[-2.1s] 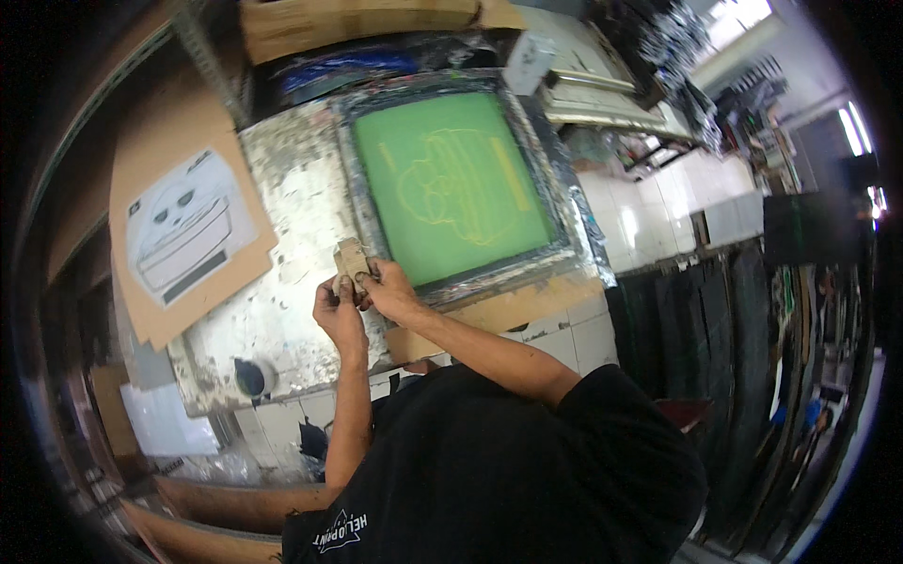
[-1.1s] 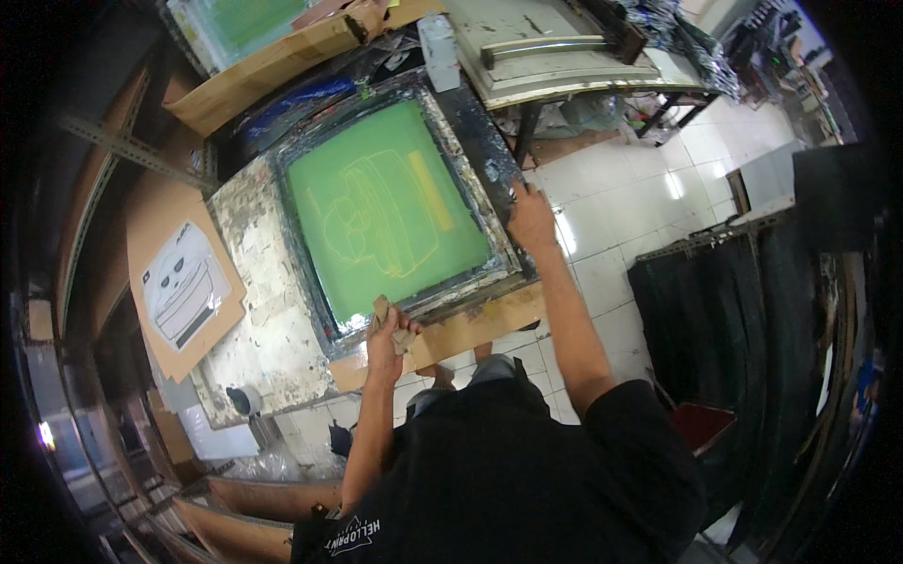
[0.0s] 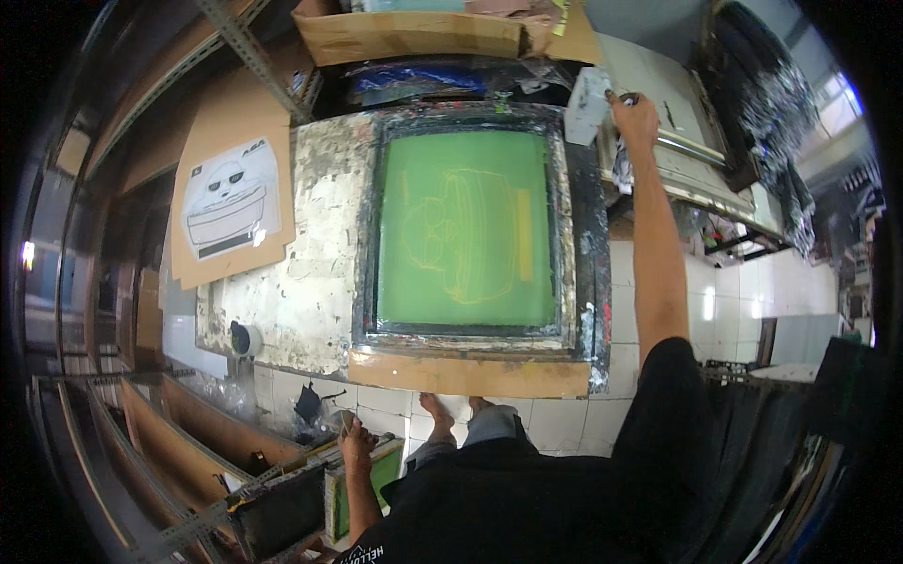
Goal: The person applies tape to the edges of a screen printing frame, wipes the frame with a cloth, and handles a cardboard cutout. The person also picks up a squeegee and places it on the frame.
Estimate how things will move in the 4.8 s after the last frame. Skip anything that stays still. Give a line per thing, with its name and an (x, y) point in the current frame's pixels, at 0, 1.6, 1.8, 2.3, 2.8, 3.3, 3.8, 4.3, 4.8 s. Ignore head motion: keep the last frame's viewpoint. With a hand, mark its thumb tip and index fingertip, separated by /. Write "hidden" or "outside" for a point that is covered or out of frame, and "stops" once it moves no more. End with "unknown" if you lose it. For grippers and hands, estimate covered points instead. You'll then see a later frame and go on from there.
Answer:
small cardboard scraps: (343, 422) (455, 504) (475, 513) (484, 515) (465, 512) (455, 510) stops
pale grey rectangular container: (586, 106) (462, 421) (446, 381) (430, 350) stops
dark glossy tape roll: (628, 100) (460, 428) (444, 390) (429, 362) (463, 407) (555, 367) (560, 363) (553, 362) (544, 364)
left hand: (357, 418)/(359, 425) (458, 502)/(456, 503) (477, 513)/(469, 509) (489, 517)/(479, 511) (468, 511)/(464, 509) (457, 506)/(454, 508) stops
right hand: (610, 96)/(626, 101) (461, 428)/(466, 419) (447, 393)/(451, 382) (433, 365)/(436, 349) (483, 394)/(480, 390) (562, 355)/(565, 349) (570, 355)/(573, 343) (563, 362)/(565, 348) (553, 368)/(558, 352)

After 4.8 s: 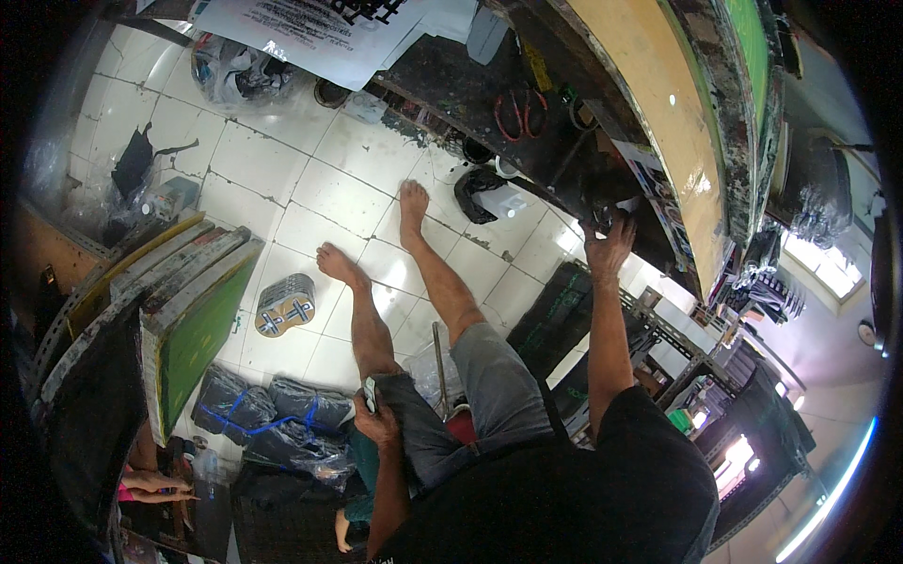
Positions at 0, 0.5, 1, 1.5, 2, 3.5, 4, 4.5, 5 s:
small cardboard scraps: (371, 393) (433, 287) (476, 259) (320, 353) (233, 342) hidden hidden hidden hidden
white tape roll with black scraps: hidden hidden hidden hidden hidden (343, 232) (447, 147) hidden hidden
left hand: (376, 389)/(367, 390) (426, 299)/(418, 285) (499, 269)/(476, 246) (332, 352)/(302, 329) (239, 334)/(220, 323) (344, 352)/(336, 336) (361, 302)/(308, 247) (350, 430)/(319, 428) (219, 316)/(194, 305)
right hand: (588, 221)/(617, 207) (447, 317)/(441, 276) (499, 291)/(495, 265) (685, 282)/(686, 266) (678, 232)/(689, 225) (354, 310)/(359, 195) (446, 160)/(456, 139) (473, 86)/(489, 84) (575, 212)/(581, 178)

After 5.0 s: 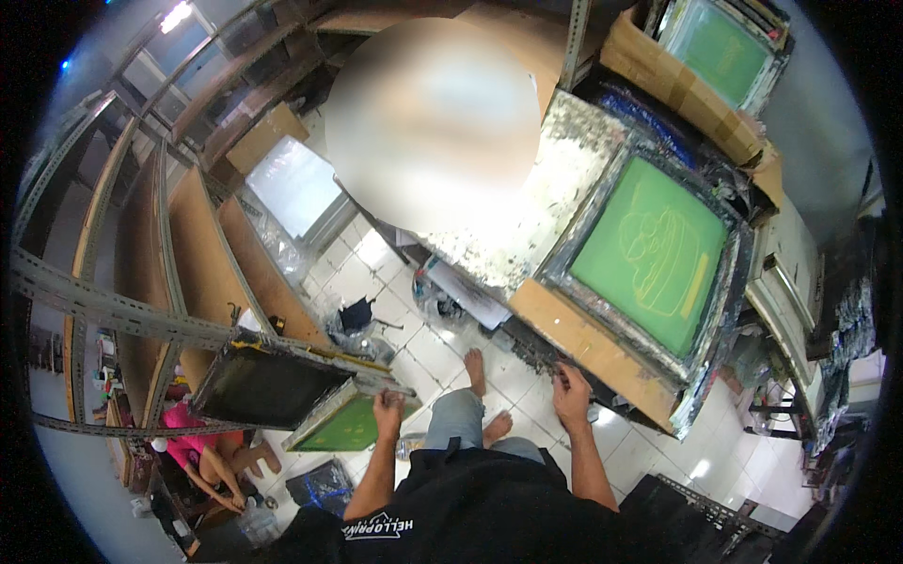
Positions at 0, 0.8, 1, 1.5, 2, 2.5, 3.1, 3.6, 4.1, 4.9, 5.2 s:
cardboard sheet with cartoon print: (473, 88) (473, 88) (469, 76) (481, 86) (477, 84) (479, 90) (484, 105) (490, 118) (490, 127) (513, 173) (508, 168)
green screen printing frame: (650, 254) (650, 254) (650, 254) (659, 253) (659, 247) (672, 240) (672, 230) (670, 234) (666, 228) (667, 221) (671, 223)
left hand: (401, 397)/(389, 389) (393, 147)/(388, 157) (392, 136)/(391, 142) (393, 138)/(394, 137) (397, 137)/(395, 134) (412, 158)/(407, 152) (436, 194)/(432, 186) (441, 209)/(441, 203) (456, 224)/(453, 215) (542, 326)/(553, 319) (461, 199)/(448, 194)
right hand: (556, 378)/(559, 364) (619, 354)/(639, 334) (620, 356)/(639, 338) (632, 354)/(651, 335) (635, 353)/(655, 334) (668, 340)/(689, 315) (679, 329)/(699, 301) (673, 327)/(693, 301) (680, 320)/(699, 294) (687, 307)/(707, 284) (691, 308)/(711, 285)

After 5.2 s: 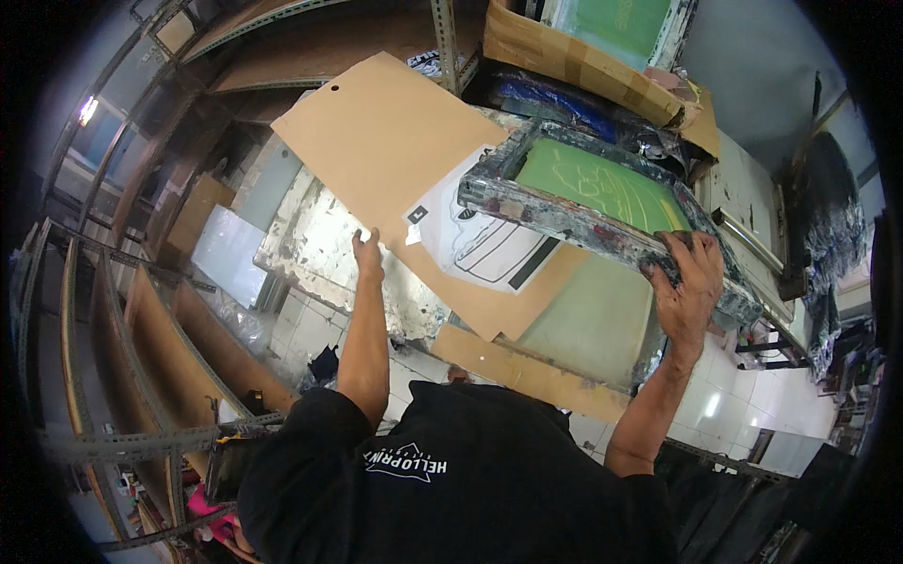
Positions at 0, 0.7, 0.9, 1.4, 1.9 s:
cardboard sheet with cartoon print: (423, 186) (458, 225) (466, 235) (456, 229) (465, 236)
green screen printing frame: (604, 190) (585, 186) (586, 185) (586, 246) (580, 258)
left hand: (380, 229)/(368, 228) (421, 281)/(414, 269) (429, 301)/(422, 290) (434, 310)/(411, 268) (436, 307)/(411, 267)
right hand: (651, 270)/(667, 236) (667, 259)/(680, 227) (660, 253)/(673, 220) (583, 353)/(599, 325) (558, 366)/(570, 345)

